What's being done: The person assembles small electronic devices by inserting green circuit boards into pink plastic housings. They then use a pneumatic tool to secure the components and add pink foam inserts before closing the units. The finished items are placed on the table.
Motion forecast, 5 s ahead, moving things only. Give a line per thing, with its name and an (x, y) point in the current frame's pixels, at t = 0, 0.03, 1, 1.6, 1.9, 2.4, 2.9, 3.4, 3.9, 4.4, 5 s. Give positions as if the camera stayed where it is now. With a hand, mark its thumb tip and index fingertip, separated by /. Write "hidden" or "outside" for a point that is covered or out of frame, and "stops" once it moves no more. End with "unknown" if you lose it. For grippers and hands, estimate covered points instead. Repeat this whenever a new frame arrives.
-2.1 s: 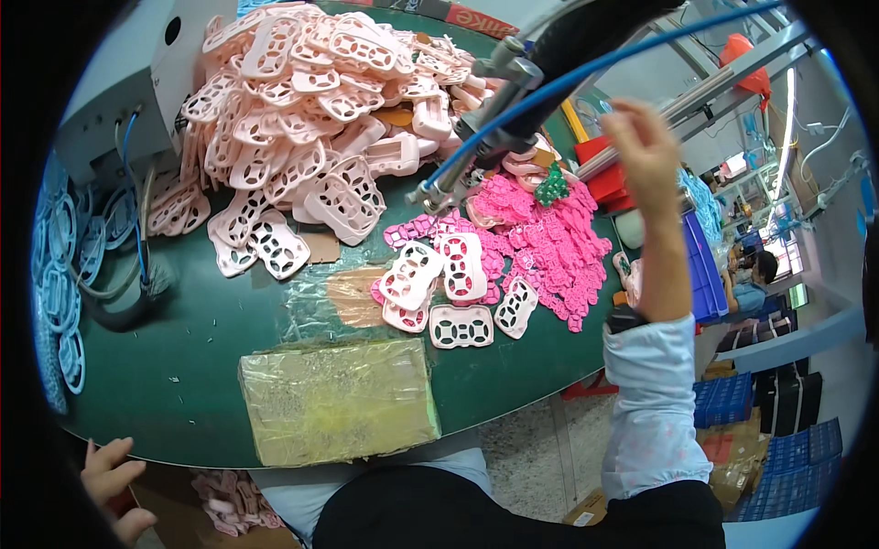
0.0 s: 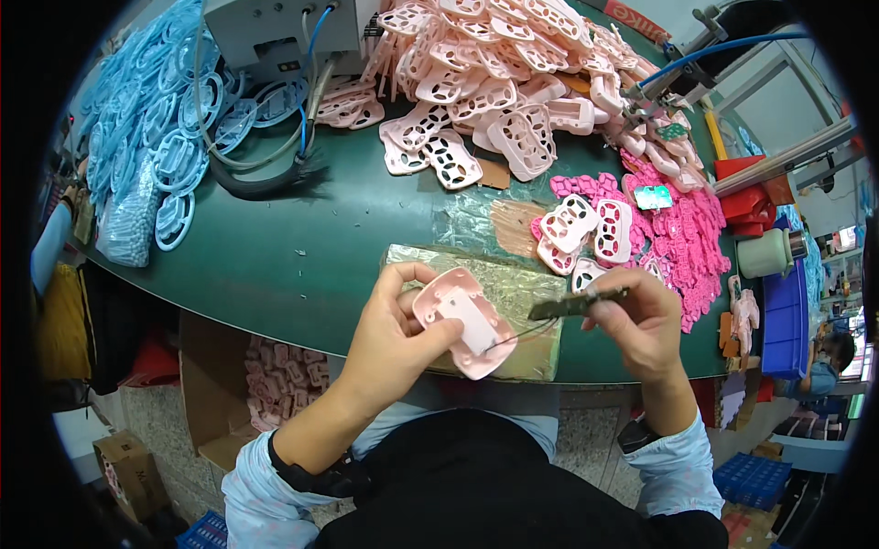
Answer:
pink housing back shell: (464, 323) (465, 323) (514, 338) (516, 338) (512, 321) stops
green circuit board: (574, 303) (574, 297) (512, 332) (516, 308) (531, 381) hidden hidden hidden hidden hidden (536, 331)
left hand: (461, 331)/(442, 266) (462, 335)/(446, 274) (473, 340)/(485, 319) (499, 336)/(500, 317) (499, 369)/(526, 358) (492, 387)/(506, 369) (494, 388)/(506, 369) (495, 391)/(509, 370) (501, 387)/(509, 370) (495, 389)/(516, 366) (483, 342)/(531, 299)
right hand: (592, 310)/(591, 294) (588, 306)/(588, 288) (540, 346)/(543, 335) (534, 359)/(535, 340) (548, 352)/(547, 342) (552, 342)/(543, 320) (559, 373)/(557, 355) (547, 390)/(544, 373) (542, 400)/(537, 377) (544, 399)/(537, 370) (555, 345)/(558, 322)

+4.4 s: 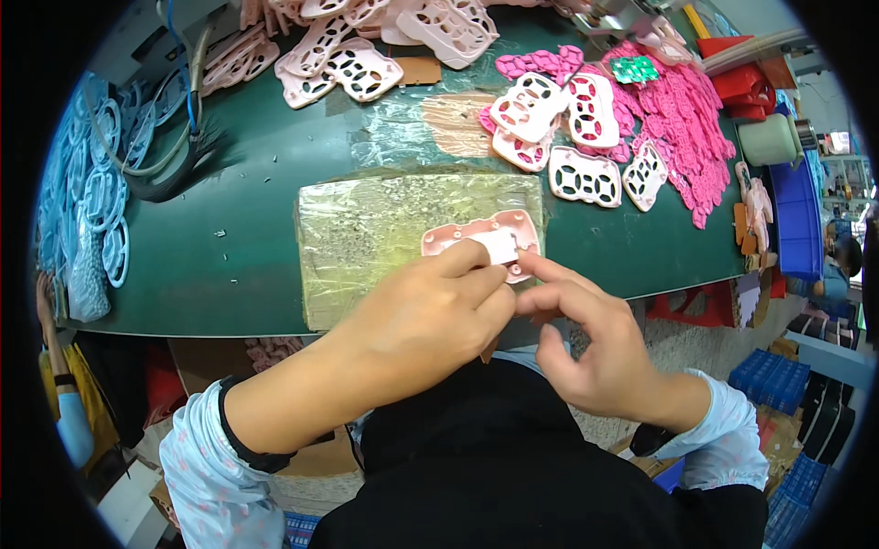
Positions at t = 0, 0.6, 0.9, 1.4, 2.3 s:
green circuit board: hidden (509, 257) (488, 257) (490, 252) (483, 256)
left hand: (474, 338)/(495, 304) (445, 282)/(489, 215) (446, 300)/(477, 244) (454, 305)/(478, 240) (448, 314)/(462, 260)
right hand: (539, 341)/(523, 306) (541, 270)/(538, 239) (523, 258)/(522, 230) (521, 279)/(513, 248) (516, 288)/(496, 259)

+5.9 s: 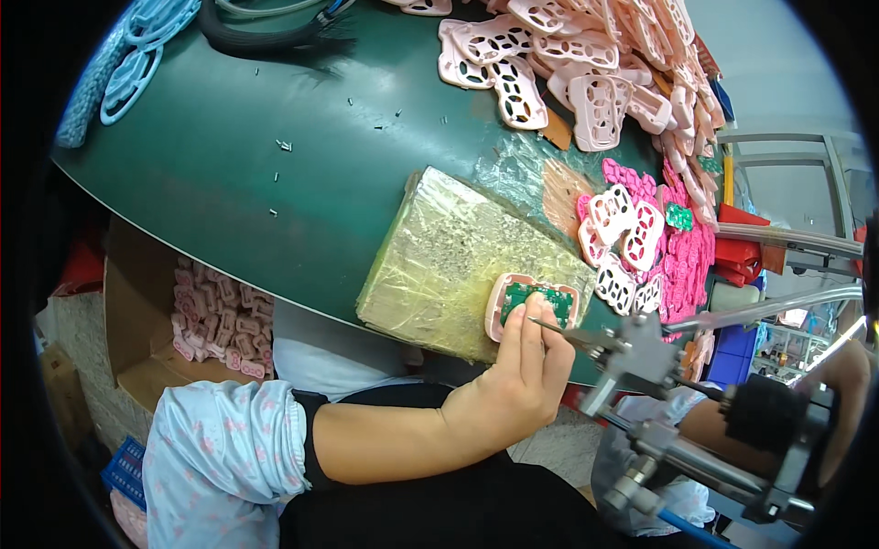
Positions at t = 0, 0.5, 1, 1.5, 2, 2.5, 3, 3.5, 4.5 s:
pneumatic screwdriver with blue hose: hidden hidden (687, 372) (819, 262) (776, 133) stops
pink perforated front cover: (518, 93) (518, 93) (518, 93) (516, 102) (480, 118) (491, 89) (566, 270) (578, 317) (583, 350)
bright pink button insert: hidden hidden hidden hidden hidden hidden (702, 276) (602, 339) (582, 356)
left hand: (538, 364)/(539, 327) (531, 362)/(543, 318) (533, 371)/(542, 342) (491, 96)/(503, 90) (432, 110)/(483, 93) (495, 83)/(485, 79) (583, 189)/(566, 234) (598, 320)/(588, 296) (586, 371)/(574, 297)

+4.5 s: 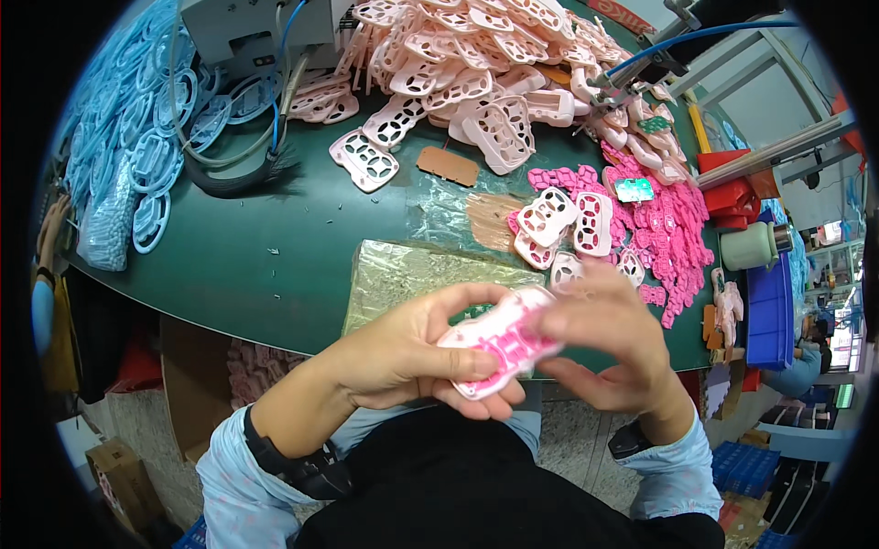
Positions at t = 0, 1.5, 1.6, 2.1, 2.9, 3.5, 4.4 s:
pink housing back shell: hidden (440, 329) (441, 330) (464, 338) (462, 347) (472, 331) (483, 324)
pink perforated front cover: (500, 343) (471, 331) (472, 332) (468, 348) (463, 362) (471, 316) hidden
bright pink button insert: (503, 349) (467, 321) (469, 322) hidden hidden hidden hidden
left hand: (491, 358)/(506, 303) (473, 384)/(452, 288) (477, 381)/(455, 287) (438, 363)/(457, 314) (443, 369)/(454, 331) (440, 342)/(447, 288) (458, 337)/(470, 303)
right hand: (543, 363)/(545, 323) (482, 376)/(474, 324) (483, 374)/(476, 324) (486, 354)/(483, 313) (494, 369)/(481, 332) (498, 348)/(495, 307) (484, 344)/(481, 304)

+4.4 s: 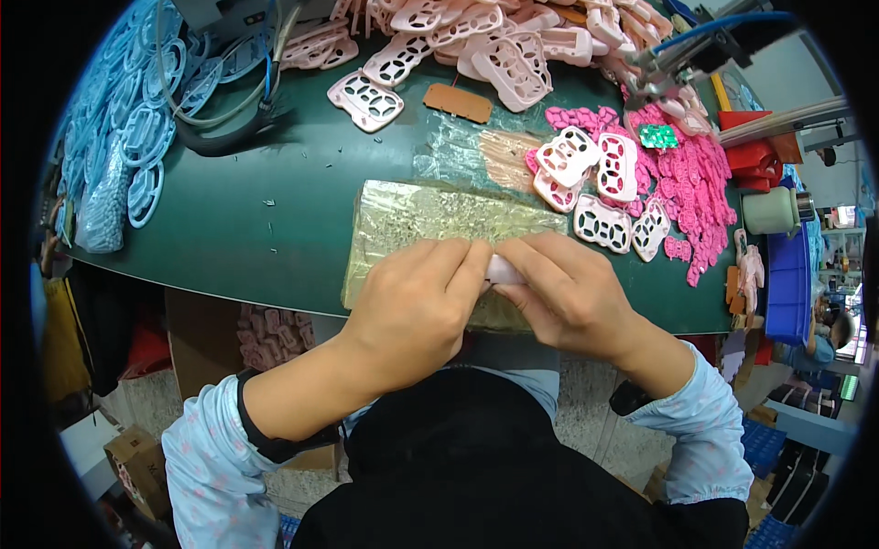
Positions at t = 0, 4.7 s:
pink housing back shell: (500, 270) (481, 257)
left hand: (473, 286)/(485, 246) (439, 302)/(474, 252)

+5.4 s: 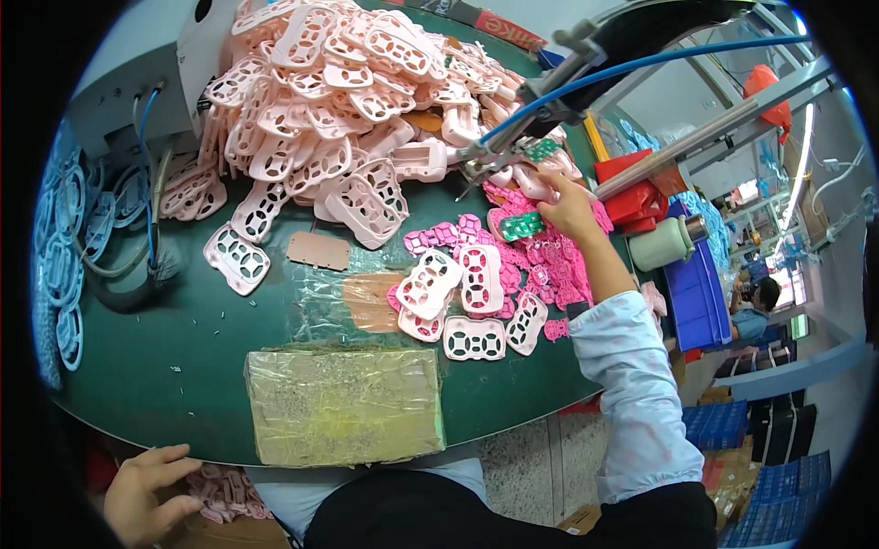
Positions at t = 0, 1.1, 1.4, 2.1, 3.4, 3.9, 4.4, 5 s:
pink housing back shell: (505, 222) (555, 321) (595, 301) (650, 302) stops
green circuit board: (521, 226) (550, 380) (561, 342) (641, 307) stops
pink housing back shell: hidden (568, 197) (568, 197) (568, 197) (364, 327) (358, 380) (379, 396) (374, 402)
green circuit board: hidden hidden hidden hidden (397, 432) (468, 383) (369, 381) hidden
left hand: (200, 517)/(189, 468) (427, 440)/(429, 365) (359, 454)/(367, 416) (339, 429)/(346, 406) (343, 396)/(327, 341) (334, 416)/(331, 377) (353, 411)/(344, 380) (359, 447)/(367, 433)
right hand: (546, 192)/(544, 179) (604, 294)/(581, 262) (634, 303)/(621, 279) (574, 205)/(582, 206) (416, 448)/(398, 360) (482, 396)/(480, 382) (411, 373)/(413, 348) (415, 425)/(407, 419)

